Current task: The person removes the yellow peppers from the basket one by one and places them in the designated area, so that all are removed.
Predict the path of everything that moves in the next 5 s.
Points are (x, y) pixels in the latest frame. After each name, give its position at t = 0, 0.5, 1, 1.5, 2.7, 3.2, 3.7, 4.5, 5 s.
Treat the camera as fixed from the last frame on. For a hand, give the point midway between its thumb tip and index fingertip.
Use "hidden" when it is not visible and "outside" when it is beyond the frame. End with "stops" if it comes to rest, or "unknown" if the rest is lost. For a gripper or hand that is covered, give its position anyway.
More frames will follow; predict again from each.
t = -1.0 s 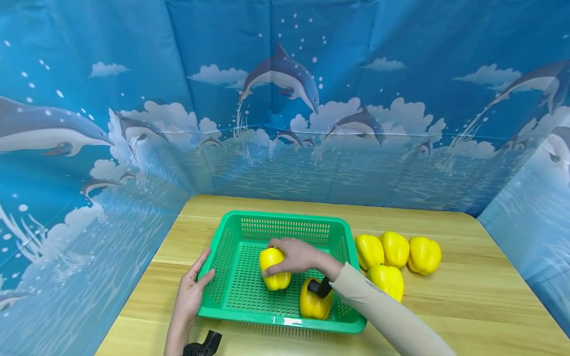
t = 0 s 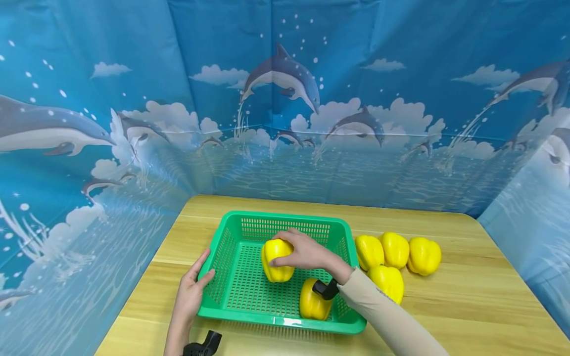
yellow bell pepper: (278, 261) (280, 256) (289, 253) (296, 255) (398, 251) (422, 260) (435, 273) (422, 286) (418, 286)
right hand: (279, 253) (283, 248) (292, 243) (300, 246) (412, 244) (440, 254) (450, 264) (434, 274) (429, 274)

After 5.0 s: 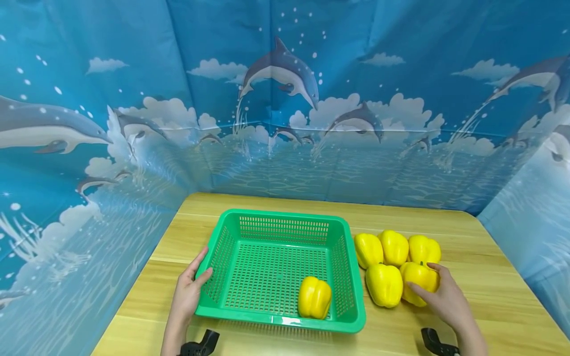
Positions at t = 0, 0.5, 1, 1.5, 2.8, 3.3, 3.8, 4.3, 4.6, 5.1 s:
right hand: (429, 271) (428, 273) (428, 271) (429, 272) (430, 271) (436, 263) (379, 247) (327, 261) (314, 272) (310, 284)

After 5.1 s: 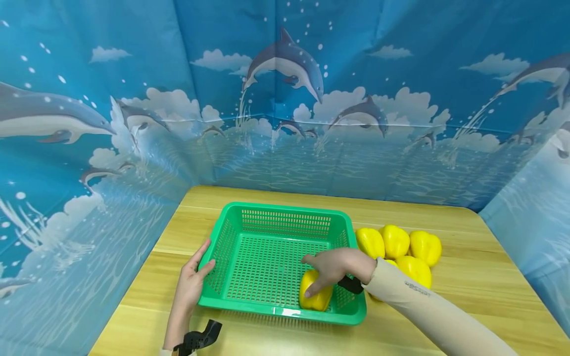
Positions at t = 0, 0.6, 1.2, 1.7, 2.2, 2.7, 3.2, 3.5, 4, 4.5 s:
yellow bell pepper: (316, 291) (315, 291) (316, 291) (316, 290) (314, 288) (312, 286) (312, 282) (311, 282) (308, 281) (304, 270)
right hand: (312, 278) (308, 278) (311, 280) (312, 285) (313, 283) (311, 281) (311, 276) (308, 276) (307, 277) (305, 266)

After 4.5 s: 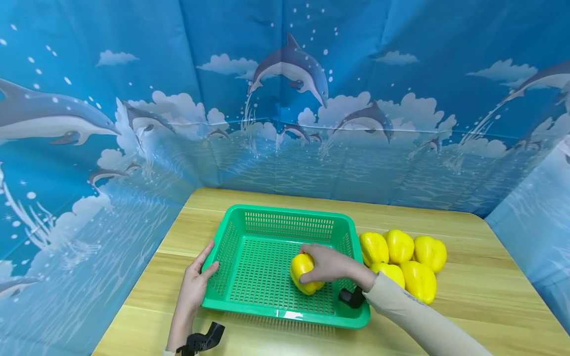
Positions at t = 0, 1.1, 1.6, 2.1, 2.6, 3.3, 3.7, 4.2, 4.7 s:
yellow bell pepper: (307, 274) (319, 241) (343, 236) (385, 238) (427, 249) (469, 275) (466, 287) (457, 292) (453, 292)
right hand: (308, 270) (324, 236) (348, 229) (391, 229) (435, 240) (475, 264) (470, 276) (463, 278) (459, 277)

